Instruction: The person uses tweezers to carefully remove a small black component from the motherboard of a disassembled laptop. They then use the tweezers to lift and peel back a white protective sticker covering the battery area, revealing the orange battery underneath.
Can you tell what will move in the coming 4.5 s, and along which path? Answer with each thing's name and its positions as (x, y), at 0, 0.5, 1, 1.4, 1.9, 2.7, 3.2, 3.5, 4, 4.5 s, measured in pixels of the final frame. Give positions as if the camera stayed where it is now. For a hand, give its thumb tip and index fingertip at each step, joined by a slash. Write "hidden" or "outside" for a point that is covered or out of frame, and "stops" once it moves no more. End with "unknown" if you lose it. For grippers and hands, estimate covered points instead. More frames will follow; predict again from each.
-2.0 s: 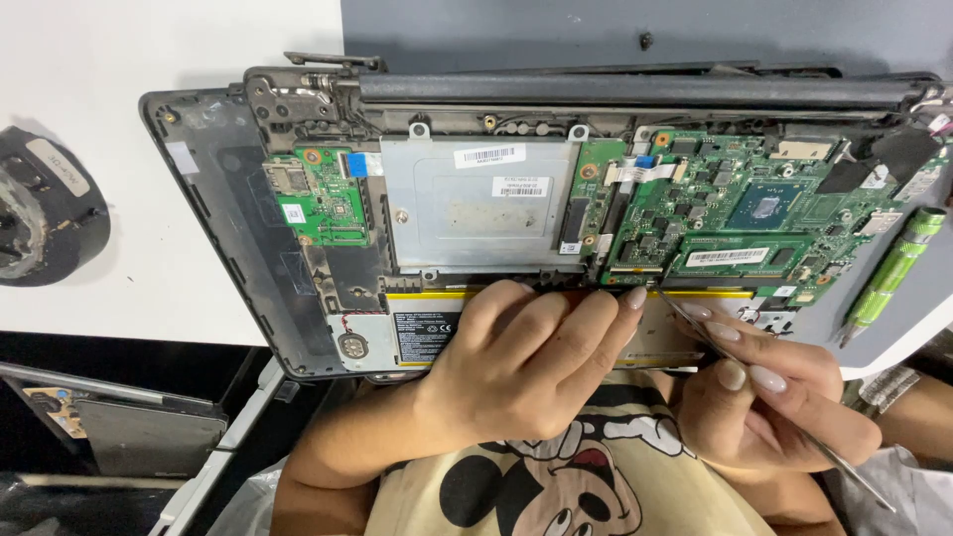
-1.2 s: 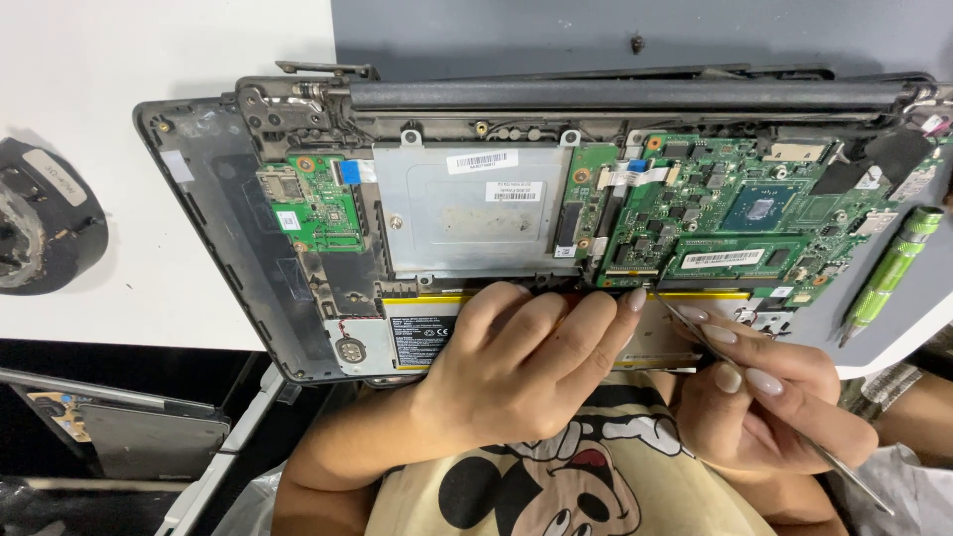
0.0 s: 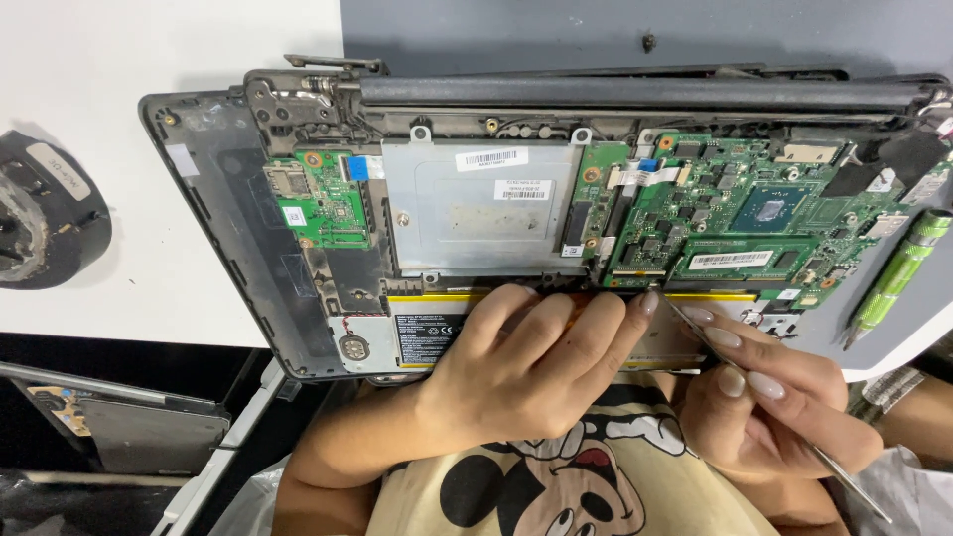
metal tweezers: (777, 408) (780, 405) (781, 417) (801, 450) (771, 419) (803, 415) (791, 404) stops
ribbon cable with blue tab: hidden hidden hidden (659, 340) (666, 326) (658, 318) (651, 312) stops
black battery connector cable: hidden hidden (639, 310) (649, 329) hidden hidden (611, 362) (609, 370) (603, 365) (602, 367)
left hand: (638, 354)/(650, 298) (627, 351)/(641, 310) (622, 364)/(640, 327) (621, 379)/(637, 359) (628, 348)/(651, 332) (627, 329)/(643, 335) (635, 340)/(624, 329) (657, 357)/(616, 332) (659, 344)/(611, 326) (659, 343)/(612, 330)
right hand: (737, 376)/(782, 389) (736, 376)/(789, 391) (740, 389)/(782, 394) (753, 416)/(796, 424) (720, 384)/(743, 392) (760, 377)/(793, 385) (737, 368)/(771, 373) (745, 370)/(782, 375) (749, 367)/(786, 380) (755, 372)/(783, 377)

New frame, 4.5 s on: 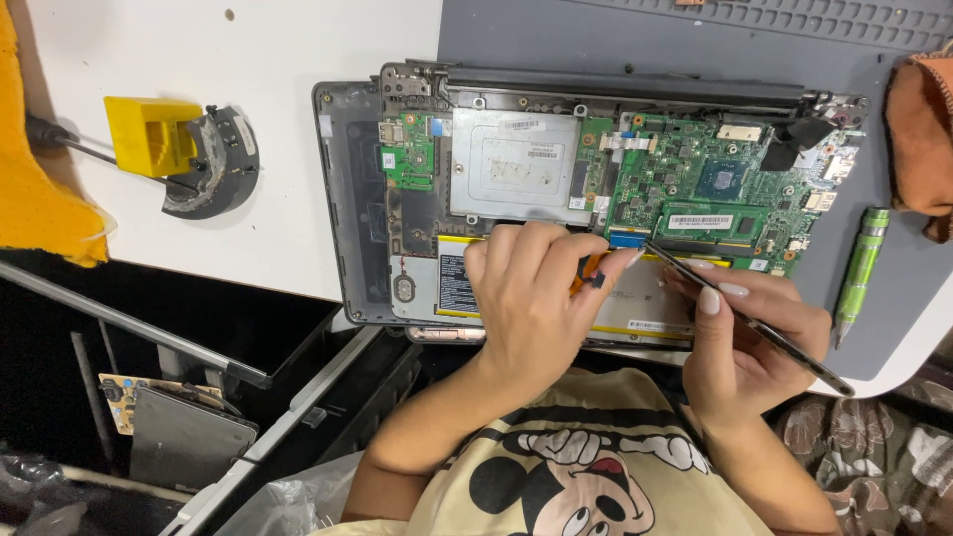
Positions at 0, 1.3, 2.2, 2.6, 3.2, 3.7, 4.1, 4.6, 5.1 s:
metal tweezers: (749, 319) (740, 316) (748, 319) (745, 322) (752, 318) (747, 322) (786, 344) (799, 346) (774, 326)
black battery connector cable: (594, 278) (616, 265) (625, 265) (625, 268) (623, 274) (626, 272) (609, 241) (641, 230) (606, 235)
left hand: (635, 253)/(603, 251) (625, 242)/(620, 233) (627, 239)/(633, 229) (641, 241)/(632, 231) (622, 261)/(623, 238) (617, 250)/(628, 240) (616, 232)/(617, 233) (664, 230)/(629, 220) (636, 231)/(615, 224)
right hand: (716, 290)/(739, 295) (709, 296)/(731, 296) (709, 295)/(739, 297) (703, 297)/(734, 293) (717, 292)/(741, 295) (700, 284)/(719, 295) (756, 315)/(779, 320) (770, 320)/(797, 325) (735, 305)/(764, 304)

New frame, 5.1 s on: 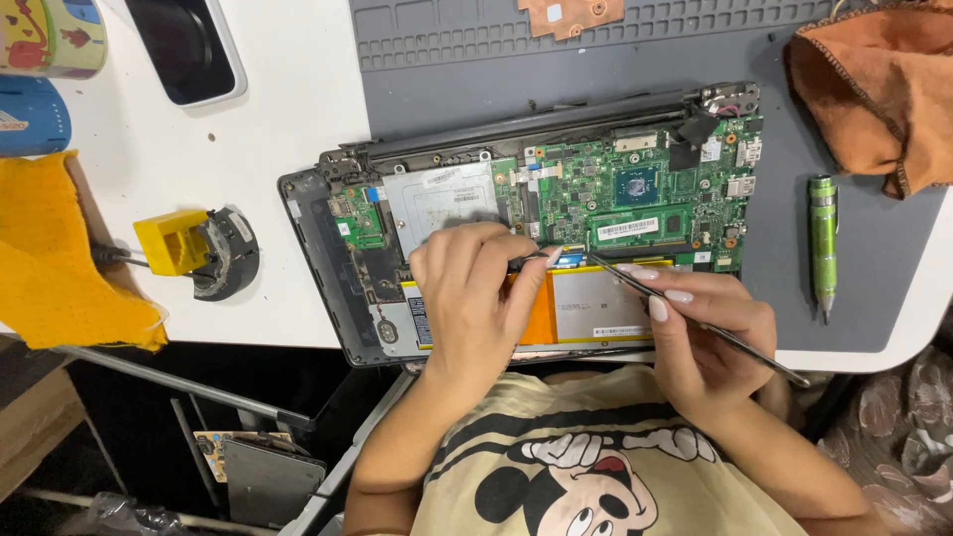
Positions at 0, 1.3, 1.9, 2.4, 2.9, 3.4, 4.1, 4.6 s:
metal tweezers: (700, 320) (678, 317) (693, 331) (726, 327) (775, 316) (879, 321) (850, 322) (842, 331)
black battery connector cable: (524, 262) hidden (538, 286) (556, 284) (564, 285) (561, 293) hidden hidden
left hand: (548, 254)/(532, 250) (534, 263)/(536, 261) (520, 278)/(524, 265) (551, 270)/(551, 267) (552, 263)/(561, 269) (564, 288)/(565, 265) (554, 289)/(551, 276) (542, 290)/(541, 272)
right hand: (664, 304)/(686, 301) (642, 298)/(659, 299) (660, 307)/(682, 307) (690, 305)/(713, 307) (761, 304)/(776, 300) (871, 304)/(882, 310) (833, 307)/(852, 309) (820, 315)/(838, 319)

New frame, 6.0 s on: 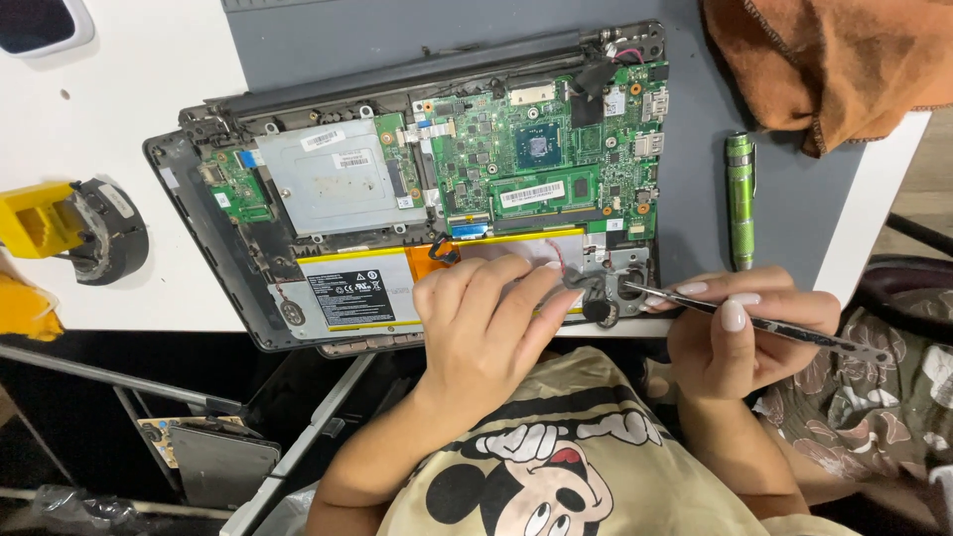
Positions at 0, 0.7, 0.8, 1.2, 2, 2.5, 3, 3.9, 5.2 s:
metal tweezers: (756, 322) (765, 316) (771, 319) (777, 321) (781, 328) (737, 350) (668, 355) (699, 369) (689, 361)
black coin cell battery with wires: (597, 308) (597, 308) (597, 308) (602, 309) (594, 301) (576, 302) (584, 303) (600, 285) (608, 299)
small oval speaker: (610, 316) (610, 316) (610, 316) (611, 319) (612, 316) (608, 316) (606, 310) (658, 293) (670, 295)
left hand: (576, 292)/(553, 276) (590, 321)/(575, 286) (601, 333)/(574, 293) (610, 328)/(595, 306) (594, 314)/(588, 310) (570, 315)/(561, 317) (581, 324)/(579, 297) (602, 394)/(589, 385) (575, 342)/(557, 326)
right hand: (736, 304)/(751, 305) (746, 298)/(759, 298) (750, 300)/(763, 300) (753, 295)/(769, 304) (749, 299)/(758, 301) (722, 327)/(704, 318) (608, 331)/(630, 303) (658, 321)/(664, 309) (651, 324)/(659, 323)

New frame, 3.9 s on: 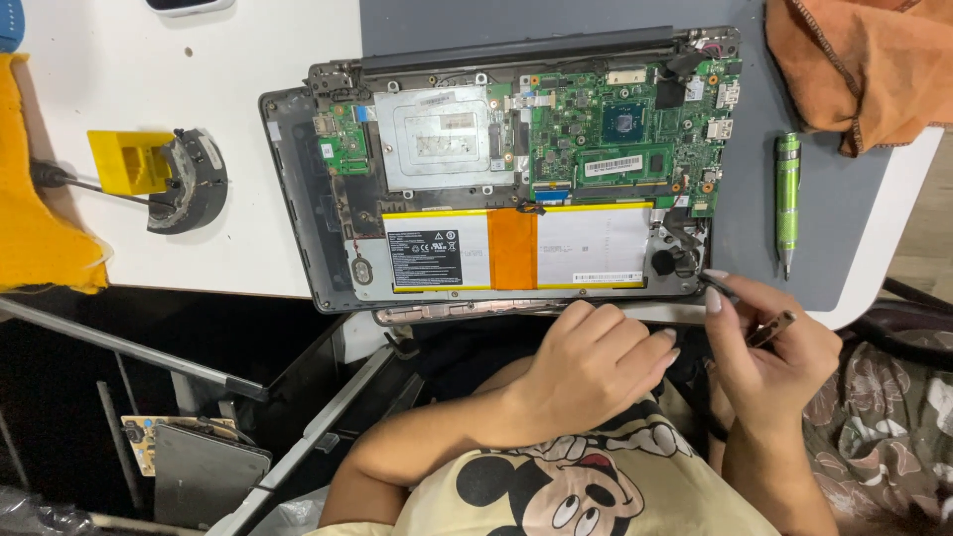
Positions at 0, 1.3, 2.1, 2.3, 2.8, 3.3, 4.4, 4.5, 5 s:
metal tweezers: (759, 337) (756, 322) (790, 304) (801, 305) (798, 326) (801, 328) (749, 330) (748, 329) (805, 314)
black coin cell battery with wires: (663, 262) (676, 269) (653, 264) (663, 269) (684, 267) (687, 265) (686, 259) (686, 259) (722, 225)
small oval speaker: (707, 281) (717, 281) (730, 254) (737, 254) (734, 282) (732, 278) (679, 287) (691, 284) (665, 293)
left hand: (676, 348)/(663, 341) (669, 279)/(641, 277) (637, 272)/(639, 269) (657, 279)/(653, 270) (686, 289)/(673, 276) (683, 289)/(677, 279) (662, 296)/(679, 287) (662, 296)/(680, 288) (652, 309)/(667, 296)
right hand: (719, 293)/(724, 283) (720, 286)/(723, 292) (742, 258)/(748, 259) (750, 260)/(758, 258) (746, 289)/(750, 281) (742, 287)/(751, 281) (692, 294)/(714, 263) (695, 288)/(710, 262) (755, 265)/(769, 249)

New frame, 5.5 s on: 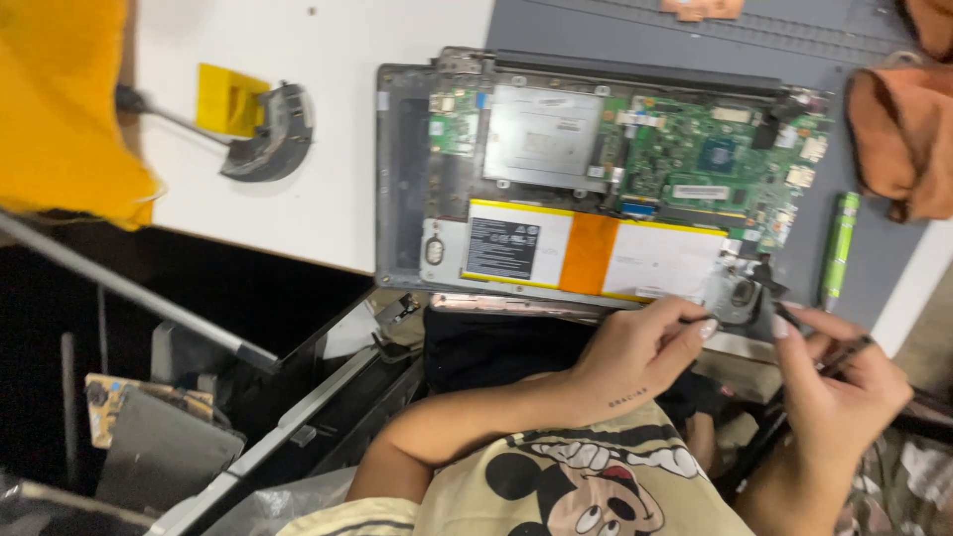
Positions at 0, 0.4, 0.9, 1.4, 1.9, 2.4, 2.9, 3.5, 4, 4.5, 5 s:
metal tweezers: (826, 365) (822, 371) (854, 376) (870, 369) (865, 371) (812, 335) (816, 318) (829, 326) (796, 340) (815, 315) (820, 312)
black coin cell battery with wires: (762, 275) (741, 294) (776, 300) (825, 269) (812, 274) (812, 260) stops
small oval speaker: (703, 319) (709, 327) (702, 328) (705, 325) (696, 311) (700, 314) (720, 275) (717, 288) (735, 309) (737, 295) (743, 292)
left hand: (704, 332)/(702, 325) (705, 337)/(704, 328) (695, 341)/(696, 330) (701, 339)/(701, 330) (690, 325)/(694, 319) (694, 323)/(698, 317) (713, 276)/(716, 266) (708, 285)/(711, 281) (718, 321)/(721, 318) (724, 325)/(730, 303) (734, 330)/(738, 307)
right hand: (784, 320)/(800, 310) (774, 333)/(779, 328) (821, 337)/(820, 337) (855, 311)/(858, 310) (849, 315)/(850, 316) (748, 295)/(781, 275) (760, 283)/(780, 276) (775, 288)/(788, 282) (733, 322)/(737, 310) (749, 297)/(758, 286) (750, 288)/(764, 277)

